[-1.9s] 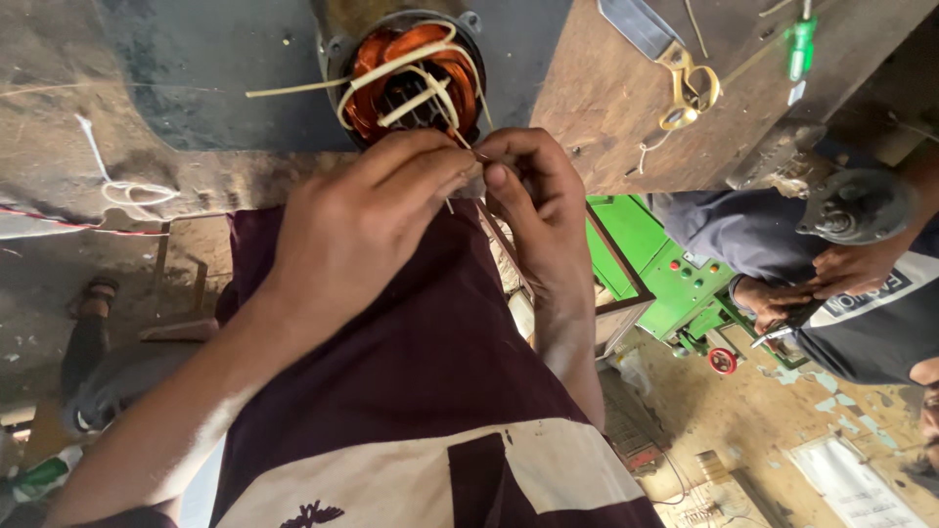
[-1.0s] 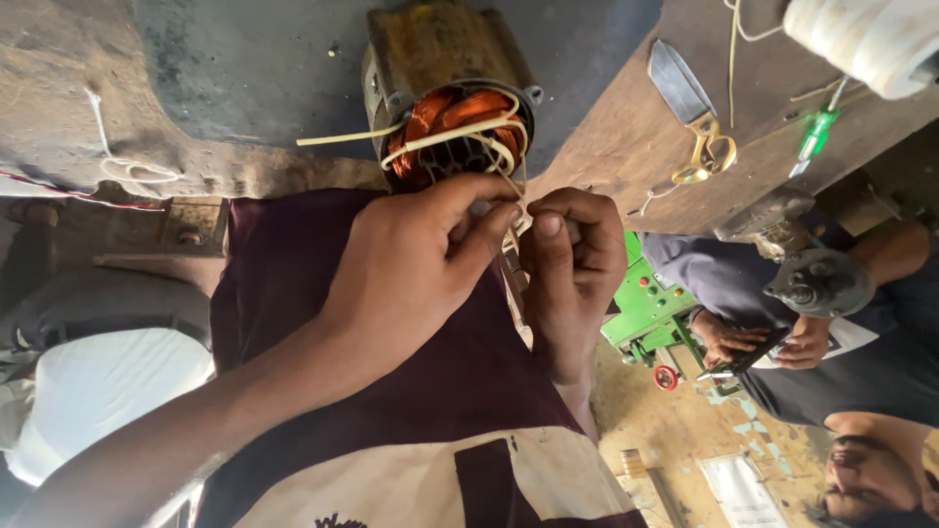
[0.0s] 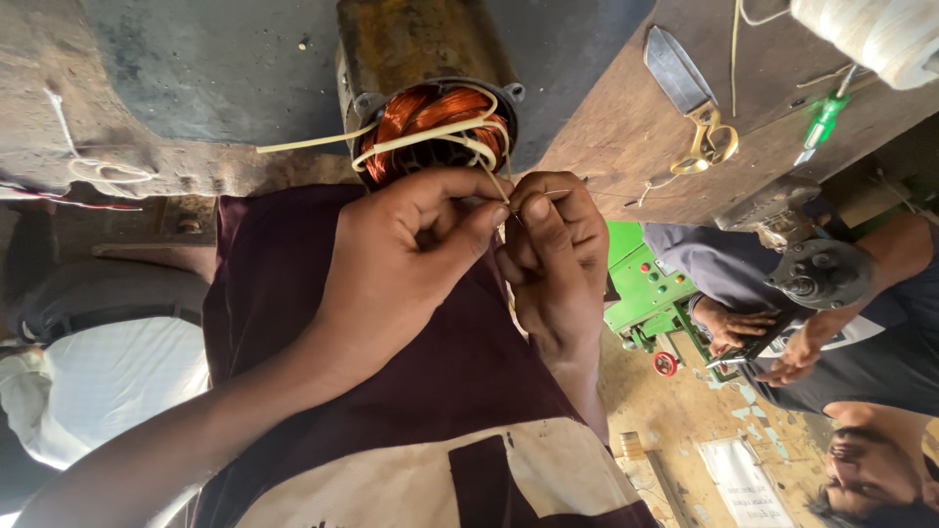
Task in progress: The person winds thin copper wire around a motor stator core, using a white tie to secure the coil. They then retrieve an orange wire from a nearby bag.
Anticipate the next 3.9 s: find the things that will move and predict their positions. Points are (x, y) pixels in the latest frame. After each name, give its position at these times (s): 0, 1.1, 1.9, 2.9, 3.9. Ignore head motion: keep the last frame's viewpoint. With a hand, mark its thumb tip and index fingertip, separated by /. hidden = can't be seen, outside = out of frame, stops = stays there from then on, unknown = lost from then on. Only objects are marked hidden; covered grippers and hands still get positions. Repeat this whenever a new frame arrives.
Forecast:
thin copper wire piece: (534, 197) (495, 219) hidden hidden hidden
left hand: (497, 217)/(500, 199) (488, 231)/(480, 217) (484, 230)/(476, 216) (480, 231)/(472, 209) (481, 234)/(480, 219)
right hand: (547, 202)/(527, 202) (512, 249)/(516, 234) (519, 227)/(506, 206) (502, 255)/(503, 240) (510, 256)/(528, 271)

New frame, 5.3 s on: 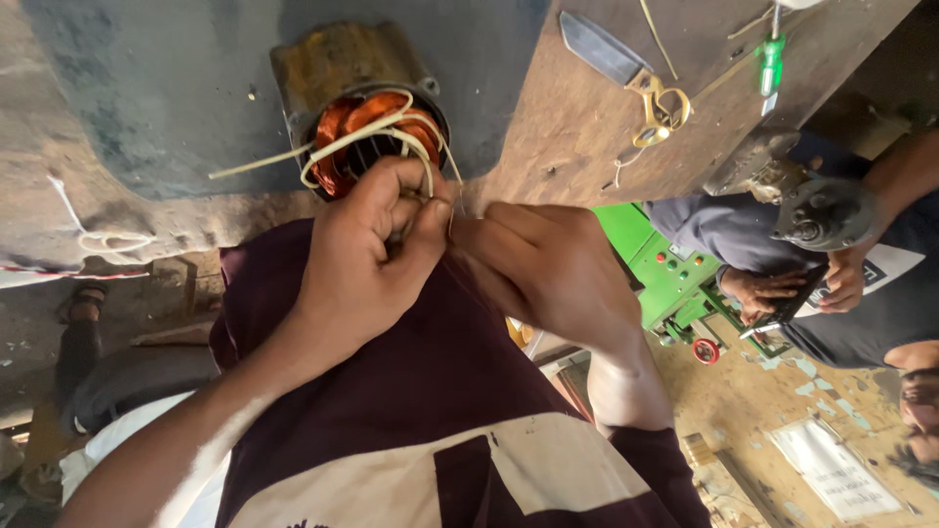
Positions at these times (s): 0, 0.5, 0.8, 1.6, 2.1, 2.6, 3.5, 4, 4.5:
thin copper wire piece: (453, 214) (460, 219) (464, 221) (461, 189) (449, 210) (446, 200) (457, 196) (460, 197) (466, 191)
left hand: (442, 212)/(438, 206) (438, 214)/(435, 203) (445, 217)/(441, 199) (445, 215)/(435, 204) (436, 212)/(432, 193) (435, 211)/(430, 196) (441, 199)/(435, 183) (444, 202)/(442, 187) (444, 195)/(443, 182)
right hand: (464, 237)/(463, 222) (461, 228)/(460, 216) (485, 260)/(486, 243) (469, 190)/(467, 186) (449, 203)/(468, 192) (449, 193)/(465, 180) (491, 195)/(473, 214) (476, 207)/(479, 196) (468, 203)/(469, 201)

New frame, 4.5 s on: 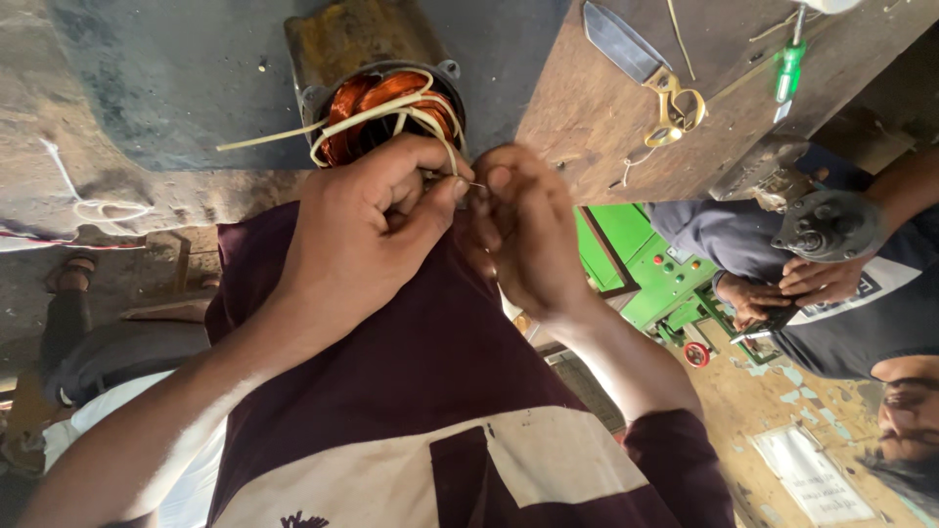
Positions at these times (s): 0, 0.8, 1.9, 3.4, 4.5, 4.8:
gold-handled scissors: (659, 78) (659, 78) (651, 73) (494, 224) (592, 121) (592, 121)
thin copper wire piece: (475, 183) (473, 183) (473, 180) (486, 191) (492, 77) (492, 77)
left hand: (453, 186)/(453, 173) (453, 186)/(452, 176) (465, 208)/(465, 167) (480, 193)/(478, 182) (446, 212)/(437, 176) (444, 207)/(436, 187)
right hand: (477, 195)/(478, 194) (482, 187)/(499, 171) (609, 74)/(640, 22) (489, 218)/(492, 219) (475, 205)/(481, 189) (486, 198)/(479, 199)

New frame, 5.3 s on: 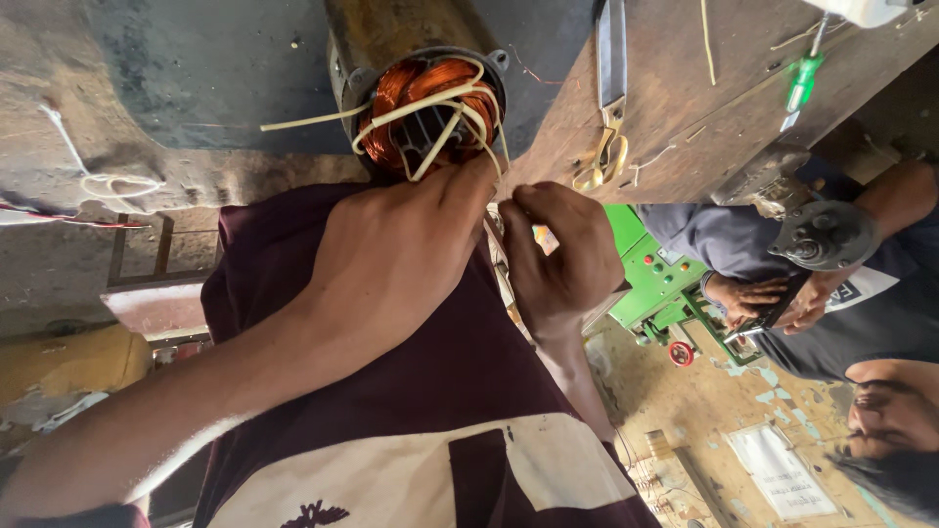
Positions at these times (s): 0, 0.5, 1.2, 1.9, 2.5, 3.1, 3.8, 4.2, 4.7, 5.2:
cream-sleeved lead wire: (486, 147) (491, 154) (490, 147) (481, 182) (476, 174) (484, 159) stops
left hand: (476, 200)/(478, 172) (480, 199)/(478, 173) (484, 206)/(482, 161) (460, 214)/(458, 183) (460, 196)/(438, 178) (466, 184)/(446, 171) (454, 187)/(434, 165) (462, 178)/(441, 156) (467, 178)/(446, 154) (470, 177)/(447, 159)
right hand: (510, 202)/(538, 194) (512, 185)/(536, 173) (518, 182)/(527, 176) (510, 177)/(477, 176) (530, 165)/(502, 146) (493, 151)/(508, 130) (474, 155)/(491, 130) (482, 156)/(495, 133) stops

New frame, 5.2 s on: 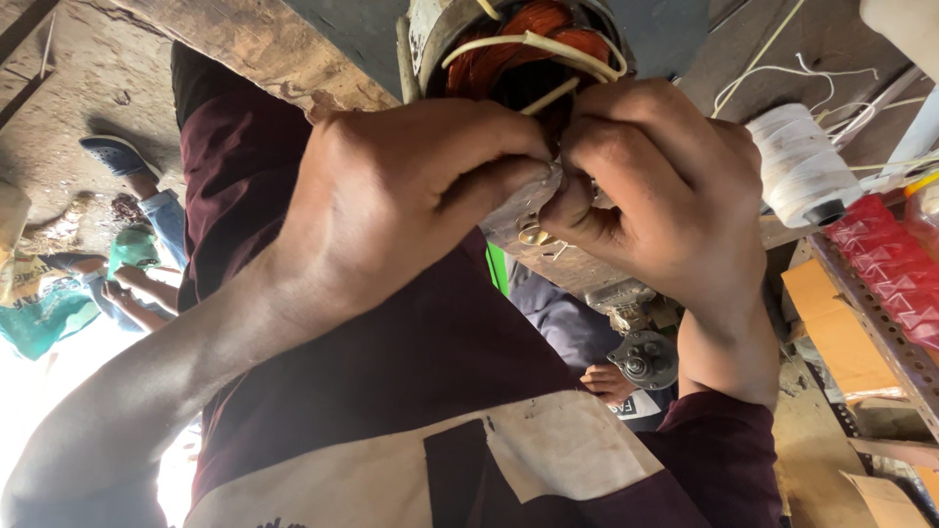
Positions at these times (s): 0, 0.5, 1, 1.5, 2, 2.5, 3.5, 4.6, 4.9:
cream-sleeved lead wire: (556, 161) (569, 155) (569, 153) (576, 163) (562, 161) (572, 153) (558, 132) (554, 128) (567, 128)
left hand: (538, 174)/(531, 140) (528, 179)/(546, 143) (506, 170)/(524, 139) (535, 192)/(527, 159) (550, 183)/(542, 162) (564, 180)/(552, 154) (529, 164)/(523, 142) (520, 171)/(526, 142) (519, 160)/(525, 156)
right hand: (544, 162)/(577, 146) (581, 163)/(604, 147) (583, 159)/(612, 163) (611, 160)/(631, 155) (565, 139)/(596, 136) (602, 153)/(609, 139) (583, 117)/(604, 103) (591, 126)/(592, 111) (610, 136)/(607, 103)

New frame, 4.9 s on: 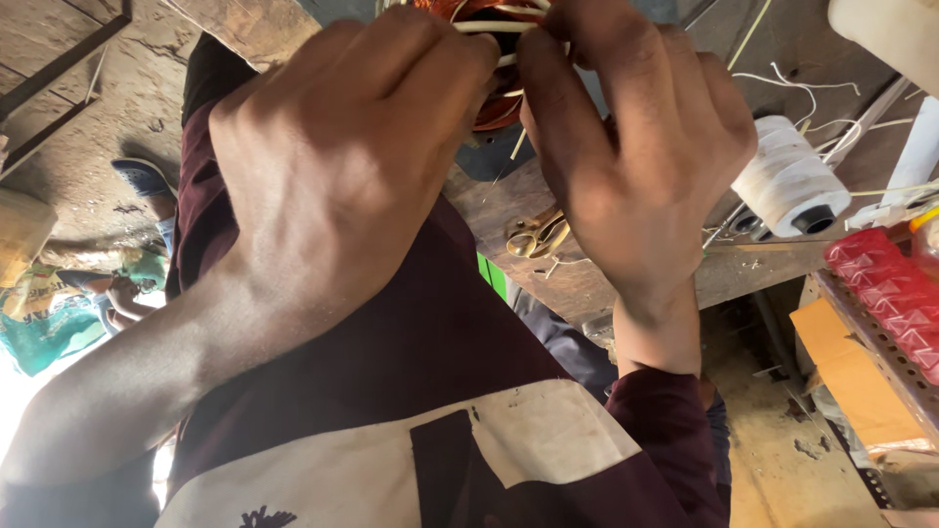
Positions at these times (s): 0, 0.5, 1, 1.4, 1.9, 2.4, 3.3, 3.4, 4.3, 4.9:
cream-sleeved lead wire: (506, 60) (487, 73) (499, 119) (487, 97) (487, 74) (445, 137) (540, 63) (536, 67) (540, 58) (533, 68)
left hand: (453, 86)/(453, 73) (459, 127)/(431, 69) (409, 183)/(459, 144) (393, 163)/(429, 131) (373, 55)/(438, 41) (417, 143)/(412, 55) (438, 110)/(429, 35) (431, 110)/(417, 45) (374, 58)/(431, 49) (409, 108)/(410, 69)
right hand: (557, 79)/(543, 30) (574, 64)/(602, 40) (493, 141)/(539, 116) (459, 112)/(523, 97) (457, 110)/(480, 91) (471, 94)/(505, 71) (493, 123)/(513, 76) (499, 120)/(516, 72) (510, 104)/(531, 48) (502, 124)/(511, 78)

